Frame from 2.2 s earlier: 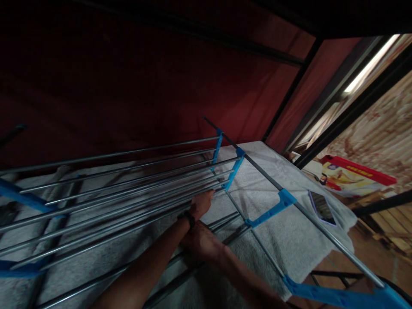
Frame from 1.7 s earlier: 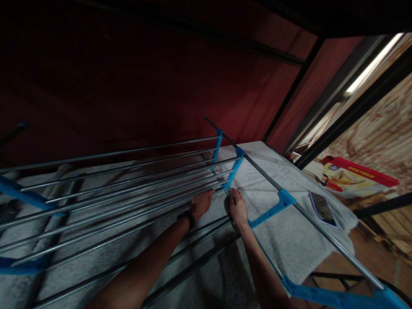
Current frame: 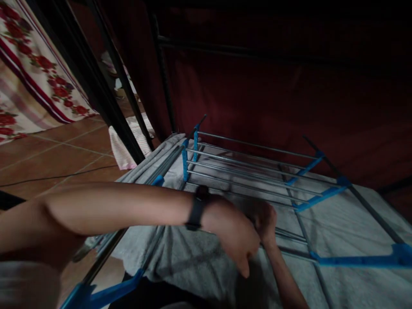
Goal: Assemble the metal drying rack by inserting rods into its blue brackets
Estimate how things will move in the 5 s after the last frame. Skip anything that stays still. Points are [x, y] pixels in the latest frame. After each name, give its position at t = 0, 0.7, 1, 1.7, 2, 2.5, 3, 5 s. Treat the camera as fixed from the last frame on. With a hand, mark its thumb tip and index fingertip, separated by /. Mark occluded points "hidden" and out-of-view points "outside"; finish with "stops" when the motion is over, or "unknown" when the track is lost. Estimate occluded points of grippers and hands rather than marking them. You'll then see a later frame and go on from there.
left hand: [246, 267]/[237, 261] [185, 180]/[189, 175] [184, 185]/[189, 178] [185, 186]/[189, 181] [185, 185]/[188, 180] [186, 183]/[189, 179] [184, 182]/[187, 179] [188, 182]/[187, 178]
right hand: [259, 214]/[259, 204] [198, 191]/[194, 186] [194, 185]/[191, 186] [195, 183]/[187, 180] stops

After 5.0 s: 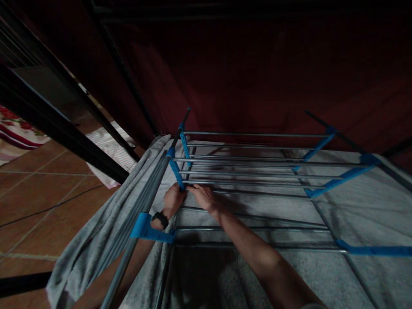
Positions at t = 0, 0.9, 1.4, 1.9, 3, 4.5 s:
silver metal rod: [245, 192] [245, 191] [253, 191] [255, 192] [236, 188] [231, 189]
right hand: [195, 192]/[184, 189] [193, 192]/[185, 191] [247, 200]/[240, 195] [314, 201]/[310, 192] [312, 201]/[306, 194] [310, 202]/[306, 194]

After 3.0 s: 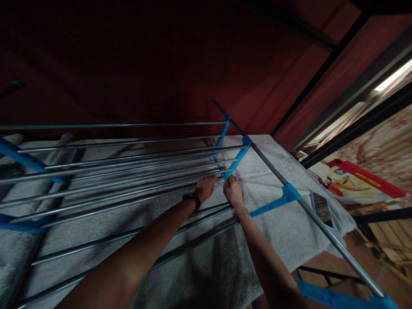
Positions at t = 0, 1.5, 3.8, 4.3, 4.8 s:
metal drying rack with blue brackets: [161, 176] [154, 174] [112, 202] stops
left hand: [211, 184]/[218, 182] [211, 184]/[218, 182] [167, 201]/[172, 199] [41, 298]/[33, 308] outside
right hand: [229, 185]/[225, 180] [227, 186]/[225, 179] [196, 205]/[196, 190] [147, 223]/[135, 212] [66, 238]/[56, 235]

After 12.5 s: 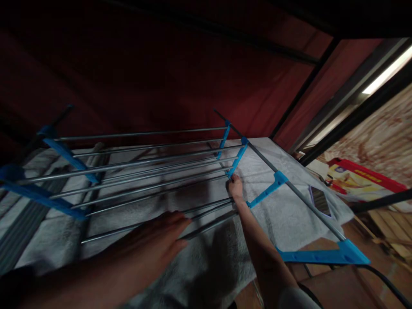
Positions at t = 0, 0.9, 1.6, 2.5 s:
left hand: [191, 230]/[194, 219] [208, 183]/[212, 182] stops

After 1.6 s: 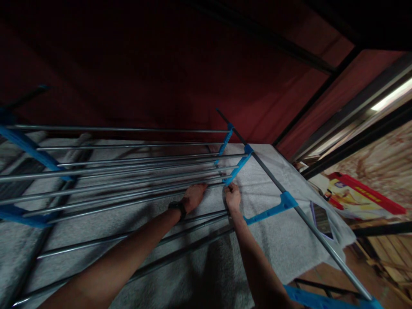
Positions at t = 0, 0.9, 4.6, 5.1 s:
metal drying rack with blue brackets: [162, 176] hidden [166, 184] [169, 183]
silver metal rod: [154, 198] [154, 198] [165, 200] [160, 200]
left hand: [202, 191]/[207, 189] [203, 191]/[207, 190] [54, 231]/[52, 230] [57, 230]/[54, 228]

